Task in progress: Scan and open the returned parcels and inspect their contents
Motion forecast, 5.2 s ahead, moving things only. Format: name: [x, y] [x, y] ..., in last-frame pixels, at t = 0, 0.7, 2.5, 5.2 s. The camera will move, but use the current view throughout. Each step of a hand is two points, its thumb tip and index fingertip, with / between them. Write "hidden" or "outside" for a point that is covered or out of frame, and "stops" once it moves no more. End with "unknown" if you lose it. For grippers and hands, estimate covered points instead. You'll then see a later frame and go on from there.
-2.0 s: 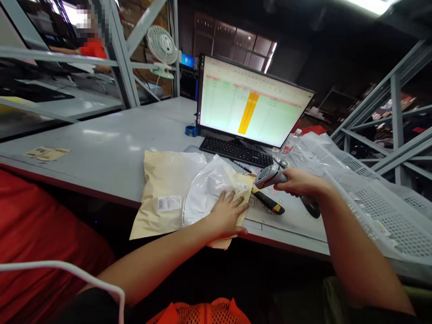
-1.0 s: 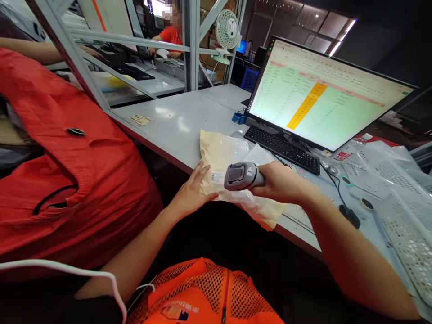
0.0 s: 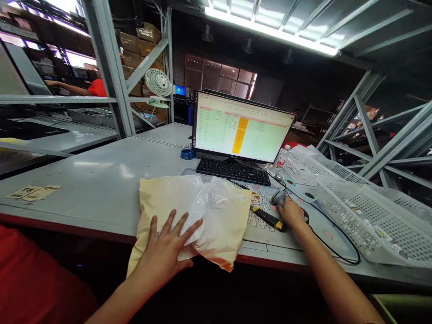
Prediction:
left hand: [184, 256]/[202, 222] [177, 248]/[193, 227] unknown
right hand: [278, 205]/[285, 195] [282, 202]/[293, 191] unknown

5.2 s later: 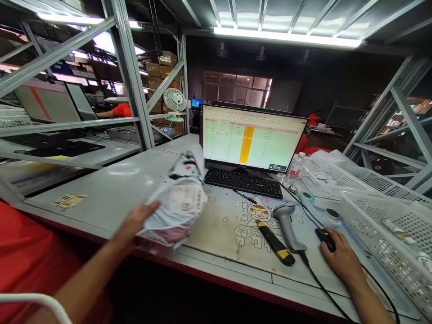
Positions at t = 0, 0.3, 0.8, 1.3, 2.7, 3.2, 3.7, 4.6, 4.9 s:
grey barcode scanner: [288, 225] [288, 225] [288, 225] [286, 217] [284, 214] [286, 222] stops
yellow and black utility knife: [275, 243] [275, 243] [275, 243] [275, 243] [275, 243] [275, 243] [275, 243] [269, 234] [262, 214]
light grey printed poly mailer: [175, 203] [207, 216] [209, 210] [213, 223] [210, 228] [210, 226] [211, 227] [213, 228] [224, 230]
left hand: [174, 198]/[174, 204] [198, 213]/[197, 206] [192, 212]/[194, 200] [198, 215]/[203, 215] [193, 212]/[195, 222] [196, 212]/[199, 219] [195, 212]/[199, 217] [184, 247]/[197, 237] [193, 241]/[181, 213]
right hand: [322, 238]/[322, 226] [319, 237]/[320, 226] [305, 230]/[305, 222] [283, 226]/[293, 217] [285, 221]/[292, 213] [261, 188]/[265, 181] [253, 191]/[262, 184] [274, 244]/[271, 230] [272, 219]/[269, 211]

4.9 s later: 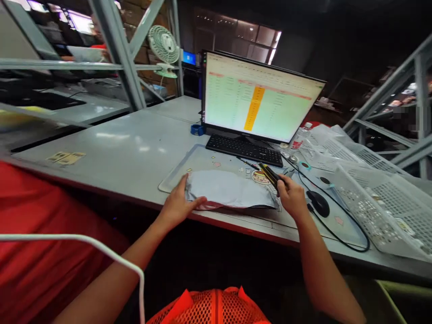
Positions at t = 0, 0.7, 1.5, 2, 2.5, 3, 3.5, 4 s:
yellow and black utility knife: [271, 176] [267, 191] [272, 191] stops
light grey printed poly mailer: [231, 191] [230, 193] [231, 194] [217, 198] [216, 200] [217, 200] [220, 199] [221, 198]
left hand: [203, 199]/[189, 175] [203, 204]/[195, 182] [219, 185]/[217, 189] [221, 190]/[219, 196] [219, 208]/[210, 217] [219, 200]/[215, 207] [218, 199]/[217, 195] [221, 194]/[221, 200]
right hand: [277, 182]/[273, 176] [273, 190]/[269, 189] [254, 169]/[249, 163] [220, 184]/[213, 180] [218, 186]/[212, 184] [218, 194]/[217, 195] [228, 184]/[222, 184] [225, 189]/[224, 188]

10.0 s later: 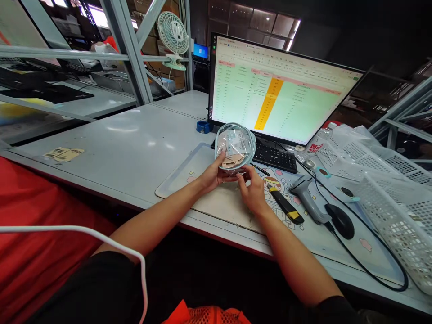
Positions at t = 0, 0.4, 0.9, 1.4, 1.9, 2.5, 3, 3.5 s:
clear round zip pouch with blue trim: [235, 148] [237, 152] [240, 156] [244, 155] [243, 176] [240, 223] [242, 191] [238, 186]
beige adhesive bra: [234, 151] [237, 155] [239, 158] [244, 158] [242, 178] [237, 221] [239, 204] [241, 188]
left hand: [226, 149]/[240, 159] [233, 155]/[245, 171] [242, 165]/[245, 182] [243, 165]/[246, 167] [234, 180]/[241, 175] [239, 202]/[243, 188] [243, 204]/[242, 177] [237, 193]/[237, 171]
right hand: [236, 175]/[236, 168] [250, 167]/[245, 164] [251, 173]/[248, 157] [259, 169]/[257, 169] [275, 169]/[275, 171] [234, 197]/[234, 197] [258, 173]/[260, 175] [264, 173]/[257, 169]

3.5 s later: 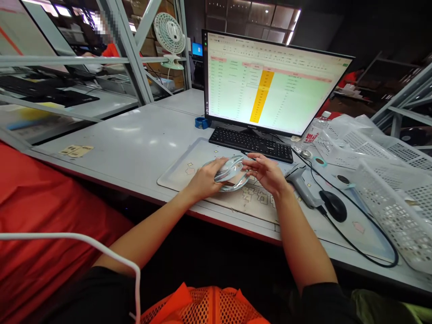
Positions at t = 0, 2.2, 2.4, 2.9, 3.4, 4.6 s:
clear round zip pouch with blue trim: [232, 174] [213, 179] [213, 179] [213, 179] [213, 179] [211, 170]
beige adhesive bra: [234, 176] [234, 172] [224, 166] [217, 166] [237, 182] [254, 165]
left hand: [230, 179]/[230, 160] [240, 174]/[236, 168] [220, 157]/[216, 156] [212, 143]/[207, 143] [229, 179]/[239, 160] [211, 180]/[207, 163]

